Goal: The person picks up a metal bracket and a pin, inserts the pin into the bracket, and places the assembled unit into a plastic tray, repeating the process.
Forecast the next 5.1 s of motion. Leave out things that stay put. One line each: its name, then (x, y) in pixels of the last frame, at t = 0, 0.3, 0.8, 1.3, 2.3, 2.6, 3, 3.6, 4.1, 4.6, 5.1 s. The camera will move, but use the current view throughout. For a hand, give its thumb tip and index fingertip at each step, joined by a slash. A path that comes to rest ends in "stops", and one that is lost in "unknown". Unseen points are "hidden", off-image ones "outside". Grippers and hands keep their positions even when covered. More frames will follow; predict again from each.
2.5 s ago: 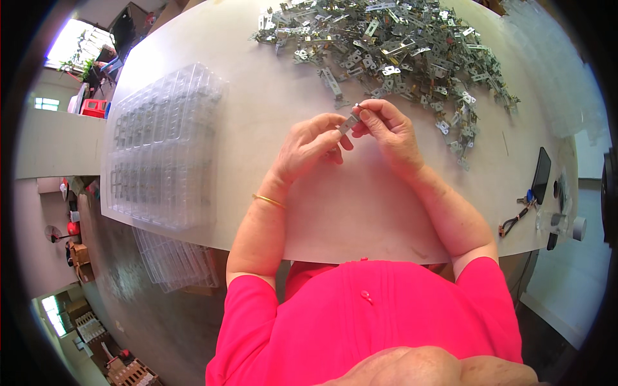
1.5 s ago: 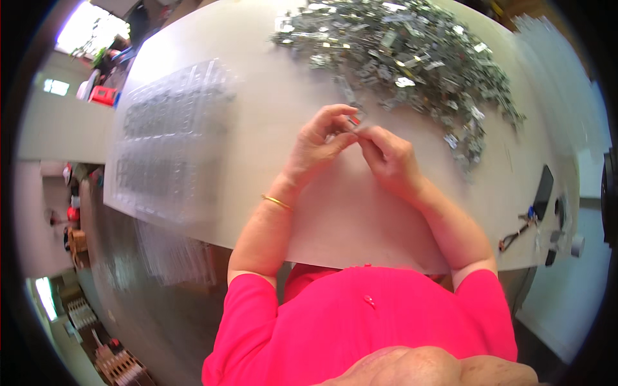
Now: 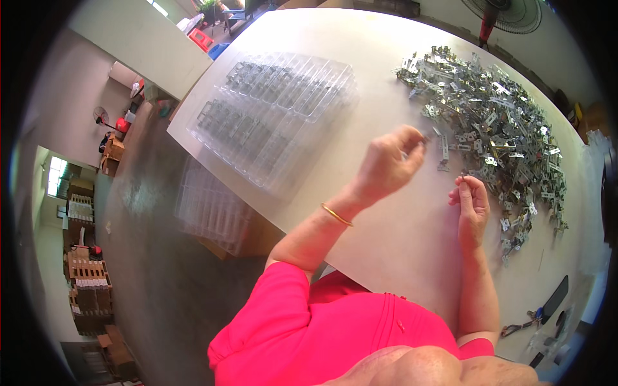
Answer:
flat silver metal bracket: (425, 139) (331, 67) (282, 69) (284, 74) hidden hidden hidden hidden hidden hidden hidden
thin metal pin: (462, 177) (454, 178) (447, 180) (447, 184) (427, 191) (428, 186) (430, 185) stops
flat silver metal bracket: (444, 151) (444, 151) (444, 151) (444, 151) (444, 141) (444, 138) (443, 144) (443, 143) (440, 143) (446, 143) (439, 140)
left hand: (421, 149)/(419, 141) (318, 82)/(318, 79) (278, 76)/(272, 75) (283, 83)/(278, 81) (447, 152)/(429, 129) (438, 136)/(432, 126) (441, 140)/(432, 132) (439, 137)/(430, 137) (435, 135)/(424, 135) (436, 141)/(432, 137) (430, 131)/(422, 132)
right hand: (463, 186)/(461, 178) (457, 185)/(454, 180) (450, 187)/(448, 182) (449, 190)/(447, 185) (433, 196)/(432, 192) (435, 195)/(433, 188) (436, 192)/(434, 187) stops

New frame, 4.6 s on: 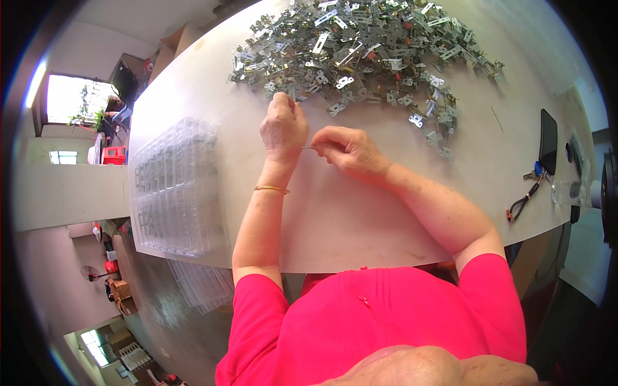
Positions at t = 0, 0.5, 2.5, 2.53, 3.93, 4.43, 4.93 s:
thin metal pin: (308, 147) (305, 148) (300, 151) (300, 151) (303, 144) (306, 132) (306, 118)
flat silver metal bracket: (295, 104) (288, 107) (293, 104) (292, 104) (291, 113) (296, 127) (296, 128)
left hand: (298, 104)/(290, 105) (287, 101)/(281, 108) (292, 105)/(285, 111) (292, 105)/(284, 111) (286, 108)/(282, 106) (291, 123)/(288, 120) (293, 125)/(291, 119)
right hand: (319, 149)/(313, 146) (315, 151)/(313, 147) (313, 152)/(309, 148) (313, 152)/(309, 148) (315, 147)/(311, 143) (318, 137)/(314, 133) (315, 121)/(309, 121)

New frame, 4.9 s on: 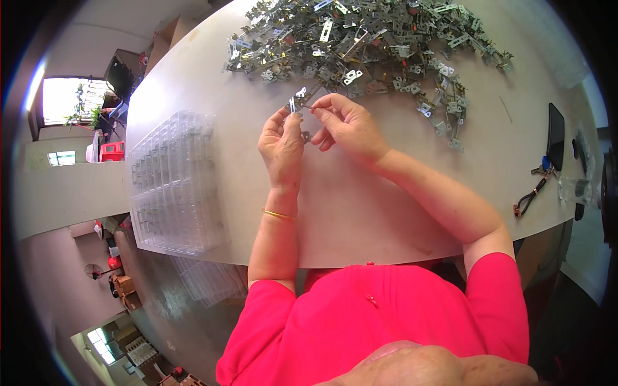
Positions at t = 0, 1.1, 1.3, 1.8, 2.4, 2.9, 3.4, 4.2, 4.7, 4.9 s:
thin metal pin: (308, 107) (316, 108) (323, 90) (323, 109) (318, 105) (316, 109) (317, 110) (320, 101) (313, 106) (313, 108)
flat silver metal bracket: (297, 118) (292, 111) (304, 122) (317, 121) (299, 117) (300, 114) (303, 111) (325, 121) (298, 117) (299, 117)
left hand: (294, 115)/(292, 109) (282, 109)/(283, 101) (291, 116)/(295, 107) (315, 116)/(317, 121) (294, 110)/(306, 122) (300, 112)/(305, 123) (308, 117)/(306, 129) (321, 126)/(317, 134) (289, 114)/(299, 125) (291, 115)/(300, 125)
right hand: (317, 111)/(311, 110) (326, 115)/(320, 110) (333, 102)/(326, 94) (334, 113)/(326, 107) (327, 113)/(324, 110) (328, 114)/(325, 113) (326, 116)/(323, 105) (323, 109)/(323, 105) (321, 113)/(320, 111) (323, 114)/(320, 112)

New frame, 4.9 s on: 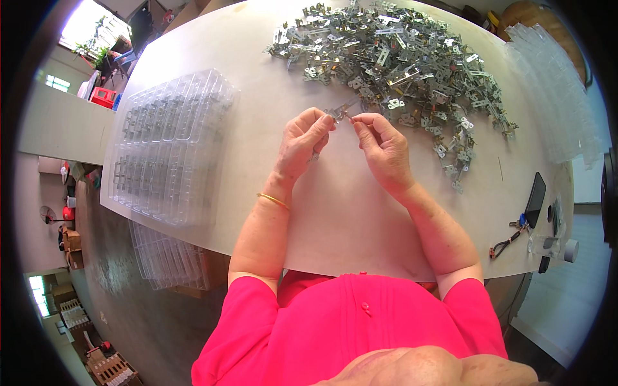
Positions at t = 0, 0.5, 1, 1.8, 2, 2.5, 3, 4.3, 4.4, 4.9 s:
thin metal pin: (349, 117) (348, 122) (365, 115) (371, 108) (366, 111) (350, 119) (348, 126) (352, 121) stops
flat silver metal bracket: (333, 120) (345, 131) (355, 137) (339, 115) (330, 114) (334, 123) (343, 127) (330, 126) (333, 127) (355, 137)
left hand: (328, 116)/(330, 128) (340, 129)/(335, 137) (347, 135)/(343, 147) (327, 117)/(342, 100) (322, 112)/(338, 107) (333, 118)/(342, 130) (348, 129)/(349, 138) (328, 114)/(337, 130) (331, 116)/(338, 132) (362, 144)/(361, 146)
right hand: (356, 125)/(354, 122) (359, 126)/(349, 127) (367, 120)/(364, 119) (378, 112)/(371, 110) (367, 115)/(363, 114) (356, 125)/(354, 125) (354, 131)/(356, 128) (358, 126)/(359, 129) stops

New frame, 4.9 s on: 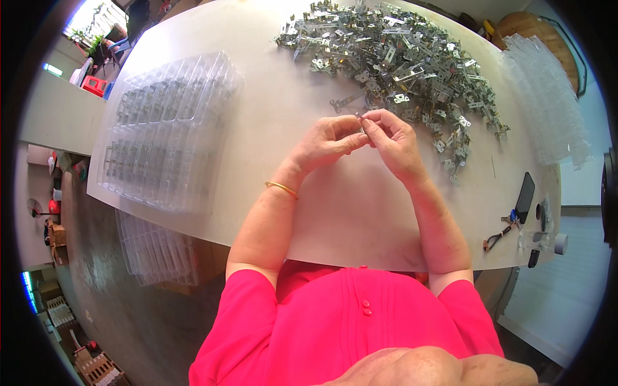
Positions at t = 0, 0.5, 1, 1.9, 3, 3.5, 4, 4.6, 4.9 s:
thin metal pin: (360, 117) (370, 113) (377, 108) (384, 112) (372, 133) (359, 142) (359, 144) (347, 146) (341, 157)
flat silver metal bracket: (360, 128) (365, 120) (368, 109) (372, 115) (296, 100) (153, 148) (161, 154) hidden hidden
left hand: (368, 135)/(365, 138) (363, 127)/(363, 127) (352, 120)/(361, 111) (362, 129)/(369, 112) (288, 111)/(283, 107) (150, 157)/(146, 161) (159, 160)/(155, 164) (194, 134)/(186, 138) (314, 108)/(308, 108)
right hand: (368, 121)/(362, 119) (375, 117)/(371, 114) (382, 115)/(382, 112) (389, 115)/(386, 112) (377, 139)/(374, 135) (364, 147)/(361, 145) (364, 149)/(361, 147) (355, 153)/(355, 150) (350, 162)/(351, 158)

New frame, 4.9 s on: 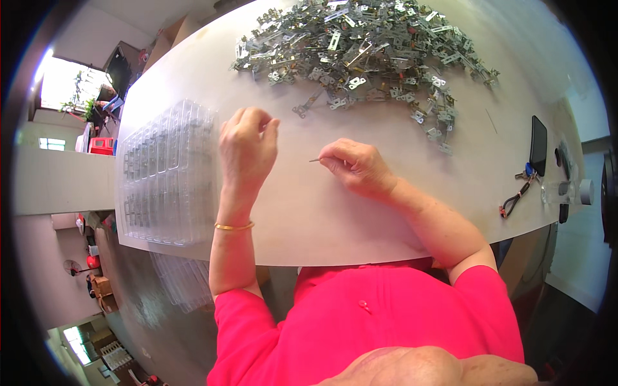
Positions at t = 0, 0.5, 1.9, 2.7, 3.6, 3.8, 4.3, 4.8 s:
thin metal pin: (315, 160) (313, 160) (317, 101) (294, 100) (290, 108) (289, 107) (300, 110) (291, 109)
flat silver metal bracket: (308, 104) (312, 95) (311, 100) (286, 102) (275, 112) (276, 114) (293, 117) (279, 110)
left hand: (272, 123)/(266, 125) (314, 100)/(307, 95) (311, 104)/(314, 105) (286, 110)/(281, 105) (276, 119)/(270, 111) (277, 121)/(273, 113) (287, 125)/(283, 118) (275, 121)/(276, 117)
right hand: (325, 162)/(325, 158) (325, 163)/(324, 158) (326, 108)/(323, 108) (298, 107)/(298, 108) (295, 114)/(296, 116) (295, 115)/(295, 114) (304, 113)/(303, 111) (302, 113)/(298, 110)

